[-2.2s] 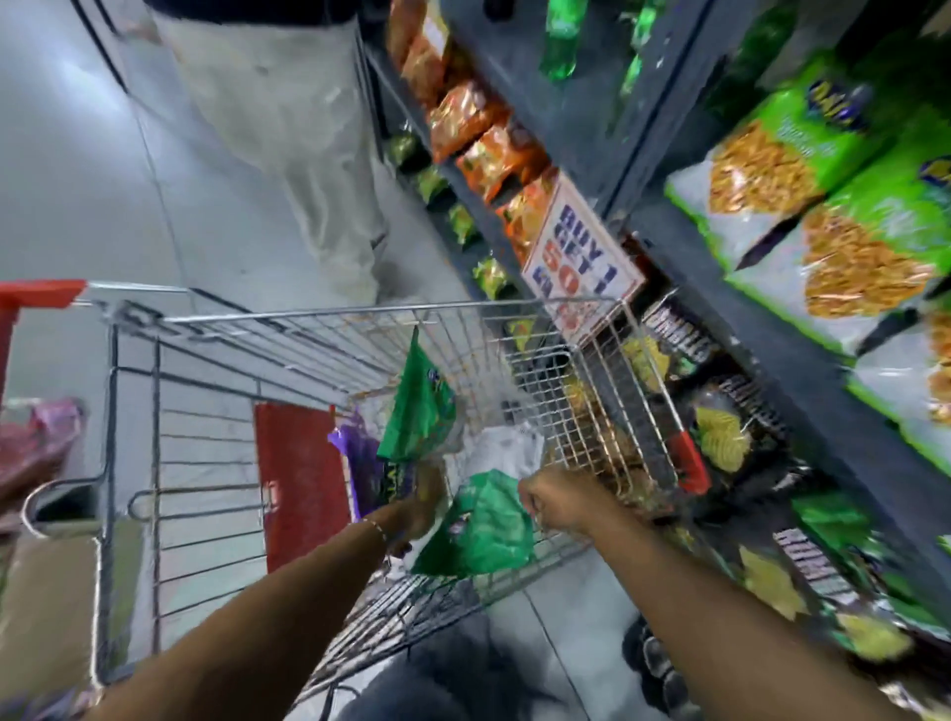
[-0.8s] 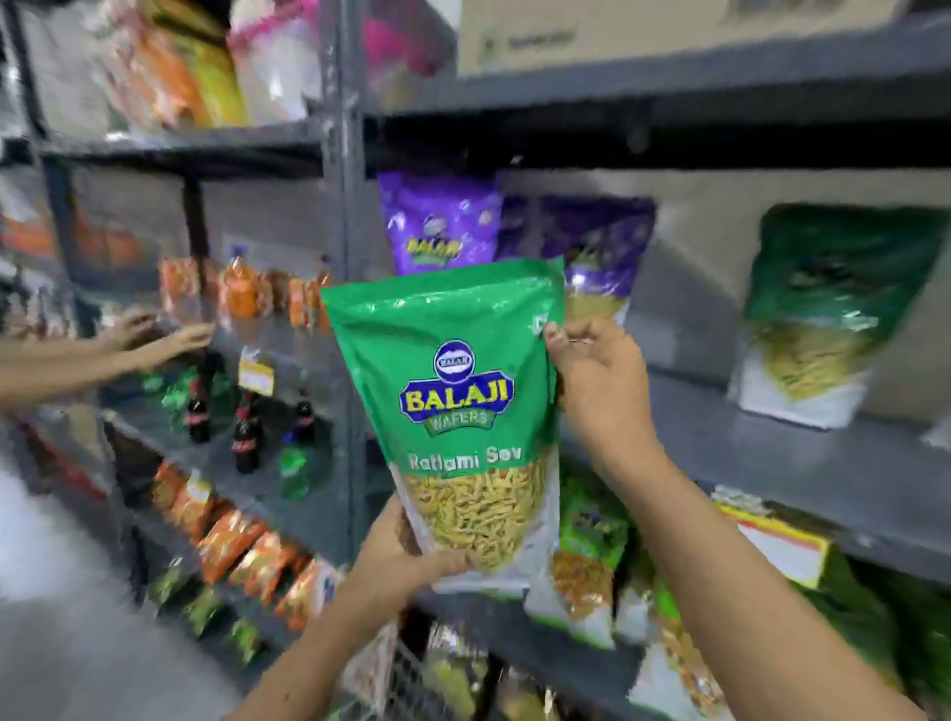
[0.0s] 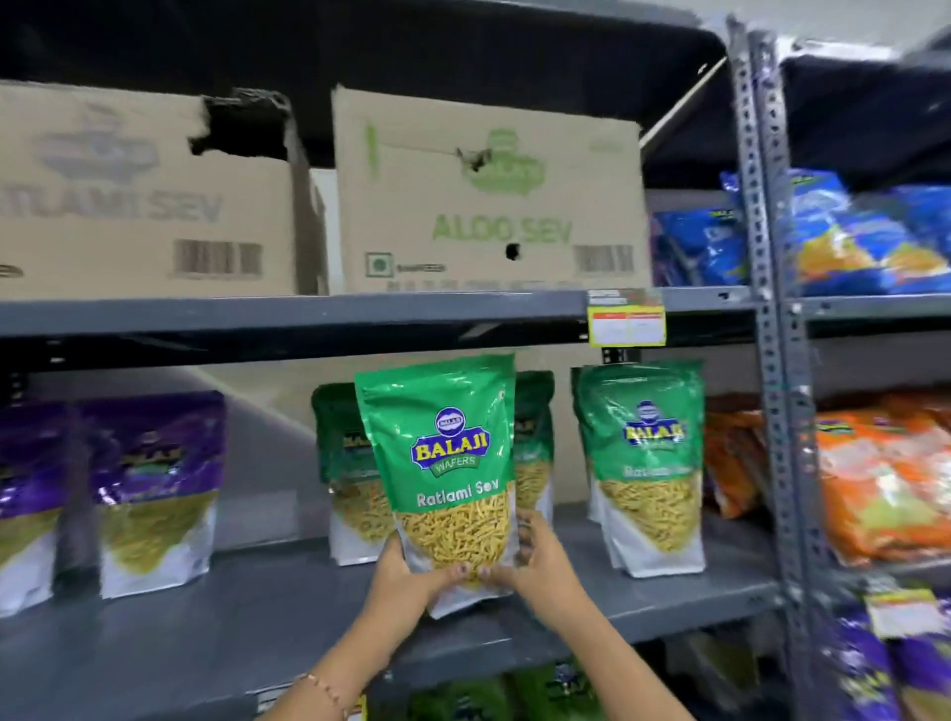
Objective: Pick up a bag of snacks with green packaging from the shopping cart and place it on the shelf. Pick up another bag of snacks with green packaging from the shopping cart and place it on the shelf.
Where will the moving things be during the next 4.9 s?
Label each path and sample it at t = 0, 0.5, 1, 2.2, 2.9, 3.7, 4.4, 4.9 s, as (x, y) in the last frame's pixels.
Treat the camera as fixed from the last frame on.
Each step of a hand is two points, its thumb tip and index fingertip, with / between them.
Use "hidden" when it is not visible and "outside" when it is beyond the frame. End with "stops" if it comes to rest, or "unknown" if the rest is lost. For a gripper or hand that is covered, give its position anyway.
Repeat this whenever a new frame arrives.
green Balaji Ratlami Sev bag: (447, 479) (486, 474) (492, 471) hidden hidden (490, 480) stops
green Balaji Ratlami Sev bag: hidden hidden hidden hidden outside (247, 480) (328, 493) (324, 494)
left hand: (473, 576)/(436, 529) (512, 554)/(468, 519) (500, 548)/(462, 531) unknown
right hand: (480, 580)/(503, 522) (522, 561)/(540, 514) (520, 553)/(554, 503) unknown

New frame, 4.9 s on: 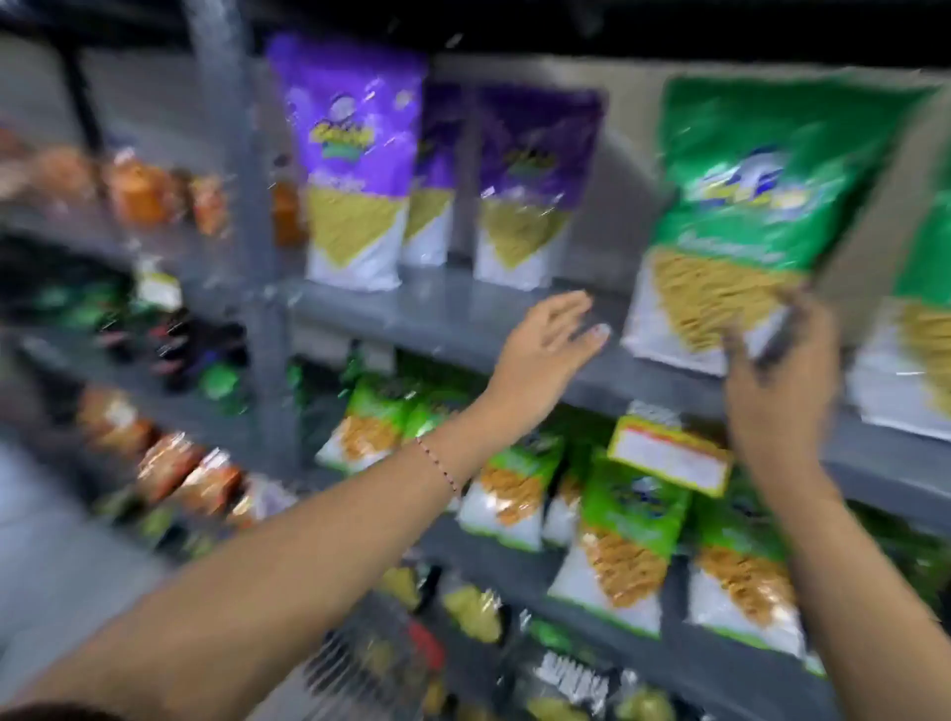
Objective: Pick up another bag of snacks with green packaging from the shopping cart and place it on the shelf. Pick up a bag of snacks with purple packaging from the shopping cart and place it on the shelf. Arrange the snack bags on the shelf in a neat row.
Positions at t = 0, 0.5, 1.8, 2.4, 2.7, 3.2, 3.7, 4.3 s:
green Balaji Ratlami Sev bag: (914, 320) (914, 320) (914, 320) (914, 320) (914, 320) (914, 320) outside outside
purple Balaji Aloo Sev bag: hidden outside (394, 252) (545, 207) stops
left hand: (597, 338)/(585, 307) outside (304, 190)/(198, 53) (540, 261)/(518, 247) (533, 261)/(509, 237) (837, 343)/(840, 297) (940, 348)/(910, 374) outside
right hand: (726, 322)/(775, 296) outside (362, 413)/(434, 326) (544, 277)/(576, 247) (543, 282)/(582, 256) outside outside outside

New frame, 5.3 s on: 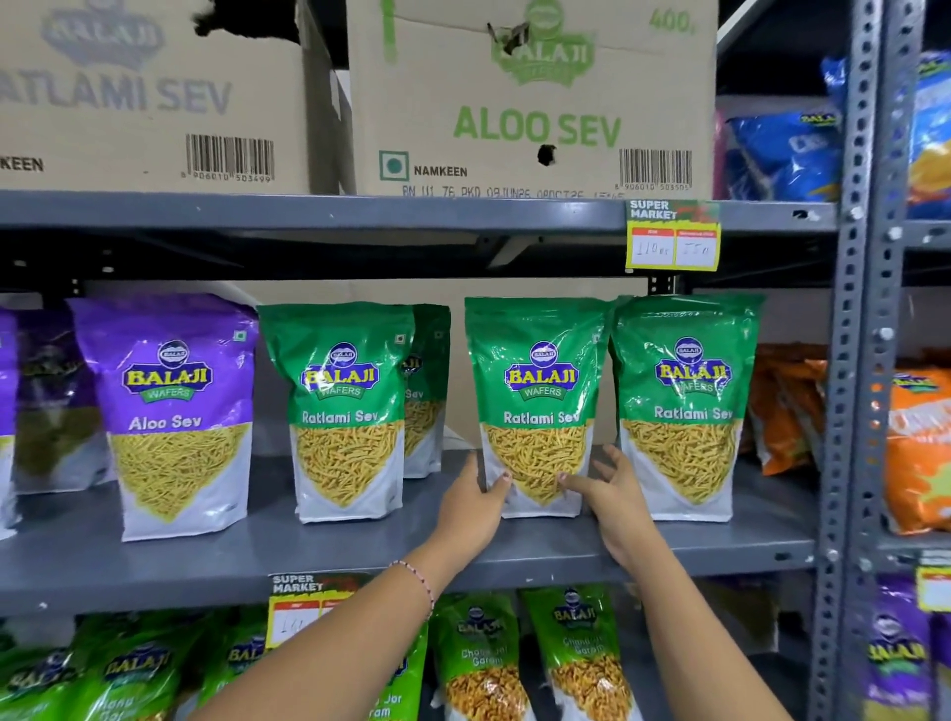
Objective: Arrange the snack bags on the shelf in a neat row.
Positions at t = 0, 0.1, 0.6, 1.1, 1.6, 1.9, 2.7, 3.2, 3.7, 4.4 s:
green Balaji Ratlami Sev bag: (343, 409) (343, 409) (346, 408) (373, 410) (379, 409) (379, 413) (381, 412) (384, 412) stops
left hand: (509, 470)/(490, 446) (483, 465)/(447, 431) (332, 472)/(327, 457) (352, 480)/(351, 461) (350, 482)/(346, 460) (307, 430)/(314, 425) (319, 347)/(315, 355) (317, 346)/(317, 352) (126, 440)/(113, 441) (107, 445)/(127, 457)
right hand: (557, 477)/(597, 447) (566, 470)/(600, 439) (358, 482)/(410, 445) (383, 476)/(427, 451) (391, 477)/(431, 452) (436, 477)/(433, 460) (449, 484)/(435, 480) (446, 482)/(435, 482) (303, 471)/(303, 459) (137, 508)/(193, 471)

